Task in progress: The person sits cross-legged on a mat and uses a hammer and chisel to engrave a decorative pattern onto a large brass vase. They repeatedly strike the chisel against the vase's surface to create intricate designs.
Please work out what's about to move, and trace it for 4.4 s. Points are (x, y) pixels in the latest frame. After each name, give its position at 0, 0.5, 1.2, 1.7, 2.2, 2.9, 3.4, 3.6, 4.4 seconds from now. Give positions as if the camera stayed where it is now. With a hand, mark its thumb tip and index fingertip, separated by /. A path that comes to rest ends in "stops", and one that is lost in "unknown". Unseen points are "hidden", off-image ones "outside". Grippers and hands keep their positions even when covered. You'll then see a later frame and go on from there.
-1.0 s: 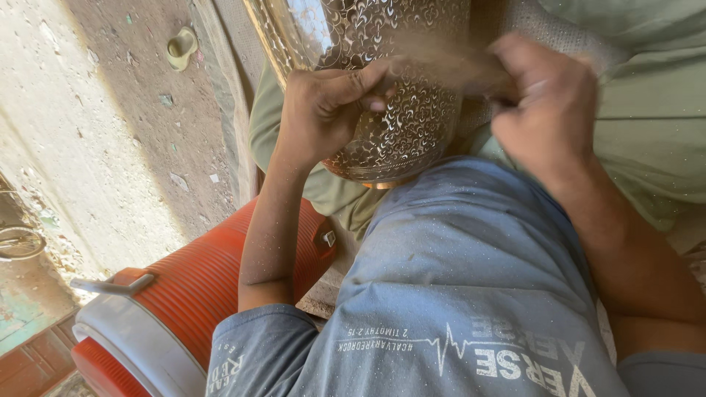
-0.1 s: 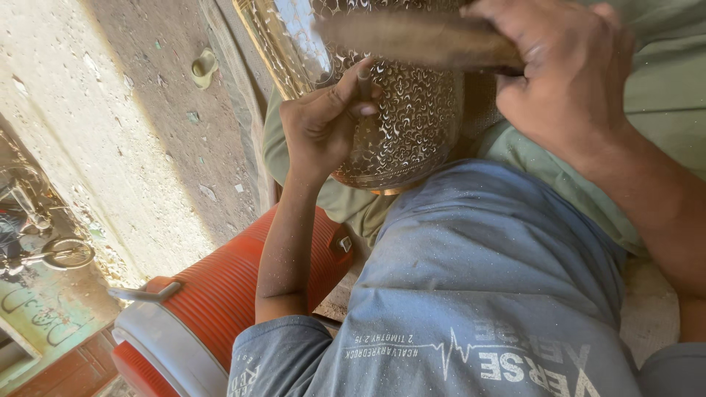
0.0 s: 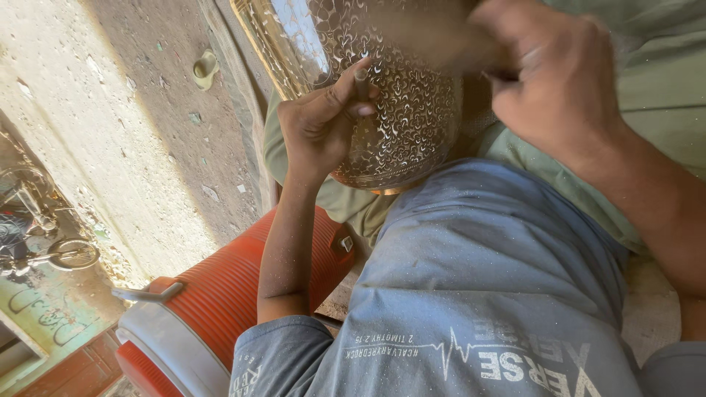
wooden mallet stick: (447, 39) (428, 36) (469, 40) (417, 72) (481, 43) (551, 48) (455, 80) (452, 81) (443, 85)
small metal chisel: (362, 82) (356, 85) (356, 87) (359, 101) (390, 93) (397, 89) (381, 96) (382, 97) (376, 101)
left hand: (363, 97)/(363, 65) (362, 99)/(360, 71) (362, 102)/(361, 74) (361, 105)/(362, 82) (381, 102)/(397, 72) (382, 105)/(403, 70) (377, 101)/(396, 74) stops
right hand: (477, 57)/(475, 18) (483, 70)/(470, 23) (468, 80)/(468, 32) (471, 90)/(457, 50) (491, 97)/(506, 57) (495, 89)/(512, 65) (492, 104)/(500, 75) (490, 106)/(496, 80) (482, 104)/(494, 65)

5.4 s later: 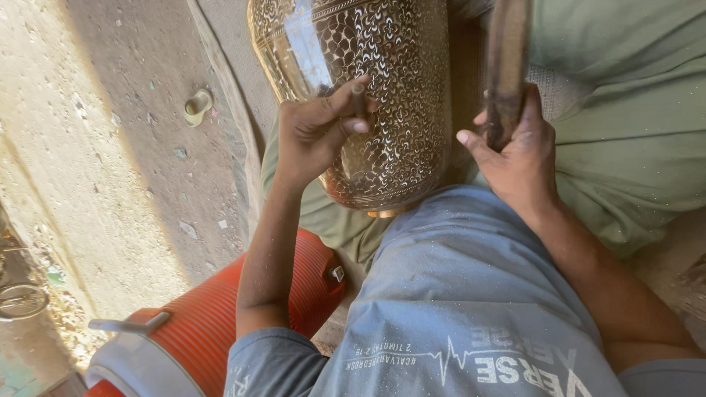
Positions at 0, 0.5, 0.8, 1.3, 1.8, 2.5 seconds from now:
wooden mallet stick: (506, 66) (466, 80) (548, 91) (484, 40) (455, 36) (441, 69)
small metal chisel: (360, 99) (398, 104) (413, 114) (389, 87) (377, 89) (373, 87)
left hand: (372, 117)/(373, 85) (384, 116)/(404, 88) (386, 121)/(414, 108) (380, 104)/(391, 70) (370, 102)/(381, 75) (375, 98)/(384, 82)
right hand: (466, 131)/(488, 94) (488, 127)/(498, 87) (488, 123)/(501, 107) (476, 111)/(500, 69) (482, 97)/(485, 56) (488, 99)/(482, 67)

